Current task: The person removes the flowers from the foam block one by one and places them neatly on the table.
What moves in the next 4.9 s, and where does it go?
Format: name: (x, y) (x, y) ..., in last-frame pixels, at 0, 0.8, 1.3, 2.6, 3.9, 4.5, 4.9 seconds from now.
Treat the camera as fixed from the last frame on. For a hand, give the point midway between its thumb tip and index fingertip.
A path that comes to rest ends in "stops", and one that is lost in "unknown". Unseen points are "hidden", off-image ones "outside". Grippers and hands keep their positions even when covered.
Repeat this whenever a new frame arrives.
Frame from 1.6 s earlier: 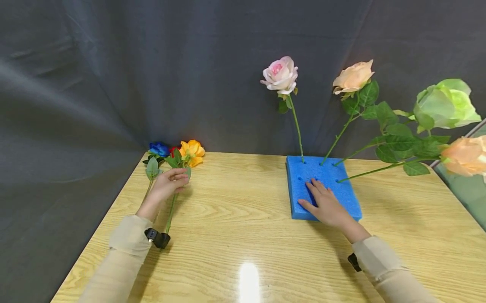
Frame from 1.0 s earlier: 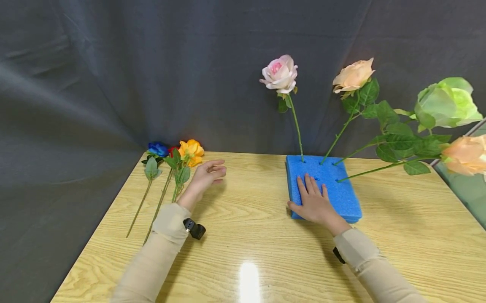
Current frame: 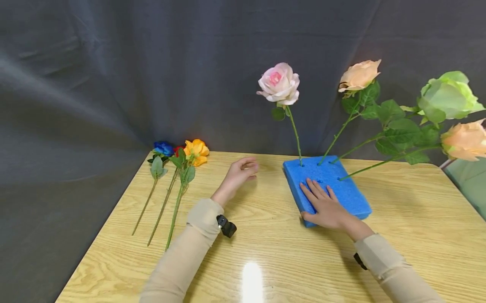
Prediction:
pale pink rose: (287, 107) (283, 120) (284, 122) (277, 129) (280, 128) (276, 127) (276, 127)
peach rose: (353, 113) (346, 113) stops
light green rose: (406, 125) (393, 116) (392, 114) (384, 112) (377, 109) stops
peach rose: (426, 149) (410, 135) (408, 133) (398, 127) (387, 121) stops
left hand: (263, 162) (287, 158) (295, 154) (301, 156) (304, 162) (301, 158) (301, 156)
right hand: (306, 198) (313, 207) (310, 201) (318, 198) stops

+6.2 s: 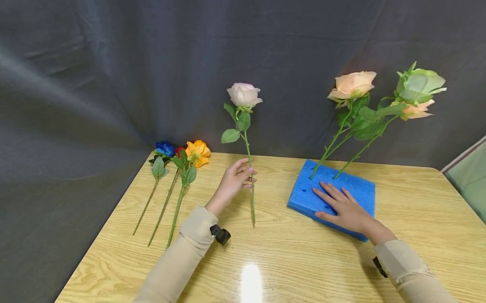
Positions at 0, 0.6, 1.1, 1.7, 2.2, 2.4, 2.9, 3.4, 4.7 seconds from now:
pale pink rose: (245, 135) (233, 152) (217, 165) (209, 174) (206, 181) stops
left hand: (259, 164) (240, 179) (223, 187) (214, 193) (209, 199) (209, 201) (206, 195) (229, 182) (286, 176)

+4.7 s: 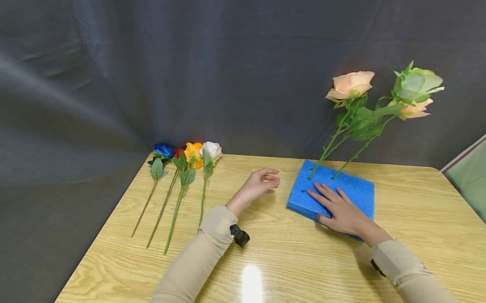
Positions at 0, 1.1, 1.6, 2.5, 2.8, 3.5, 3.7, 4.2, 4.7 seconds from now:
light green rose: (374, 114) (373, 114) (373, 114) (373, 114) (373, 114) (360, 112) stops
peach rose: (384, 125) (381, 124) (382, 124) (382, 124) (382, 124) (369, 122) stops
left hand: (285, 177) (292, 168) (291, 168) (298, 171) (299, 172) (305, 173) (310, 172) (321, 171) (323, 172)
right hand: (317, 203) (304, 205) (304, 205) (312, 209) (314, 209) (323, 215) (321, 210) (343, 198) unknown

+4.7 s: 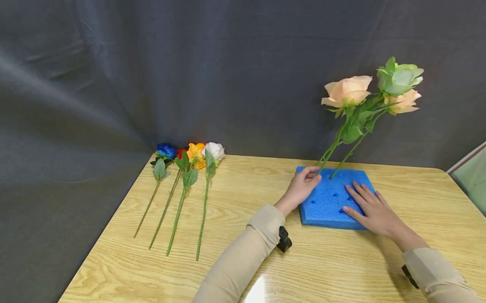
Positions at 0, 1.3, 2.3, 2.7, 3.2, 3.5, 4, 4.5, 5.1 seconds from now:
peach rose: (342, 125) (296, 127) (294, 126) (291, 122) (283, 110) (273, 117) (258, 139) (247, 162) (230, 174)
left hand: (326, 172) (319, 174) (317, 171) (317, 163) (302, 153) (288, 158) (270, 175) (252, 190) (233, 198)

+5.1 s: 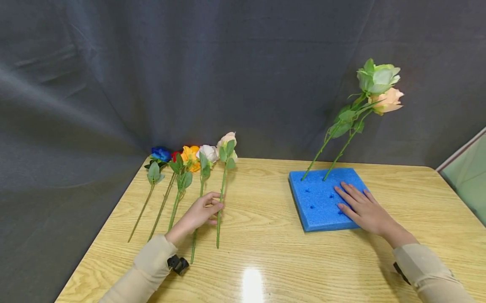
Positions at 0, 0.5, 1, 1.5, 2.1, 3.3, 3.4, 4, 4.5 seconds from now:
peach rose: (225, 176) (223, 181) (229, 186) stops
light green rose: (352, 111) (352, 111) (352, 111) (352, 111) (352, 111) (352, 110) (352, 110) (350, 118) (304, 113)
left hand: (228, 200) (225, 205) (228, 209) (229, 194) (274, 173) (312, 169) (312, 169) (317, 169) (308, 166)

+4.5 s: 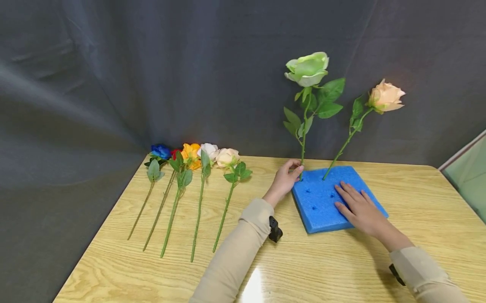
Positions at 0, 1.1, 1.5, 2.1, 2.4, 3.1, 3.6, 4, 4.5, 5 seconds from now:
light green rose: (306, 111) (295, 115) (298, 112) (280, 104) (274, 106) (269, 131) (266, 151) (261, 163) (253, 178) (250, 190)
left hand: (309, 165) (310, 170) (309, 168) (297, 155) (288, 159) (280, 175) (274, 189) (267, 193) (260, 206) (255, 213)

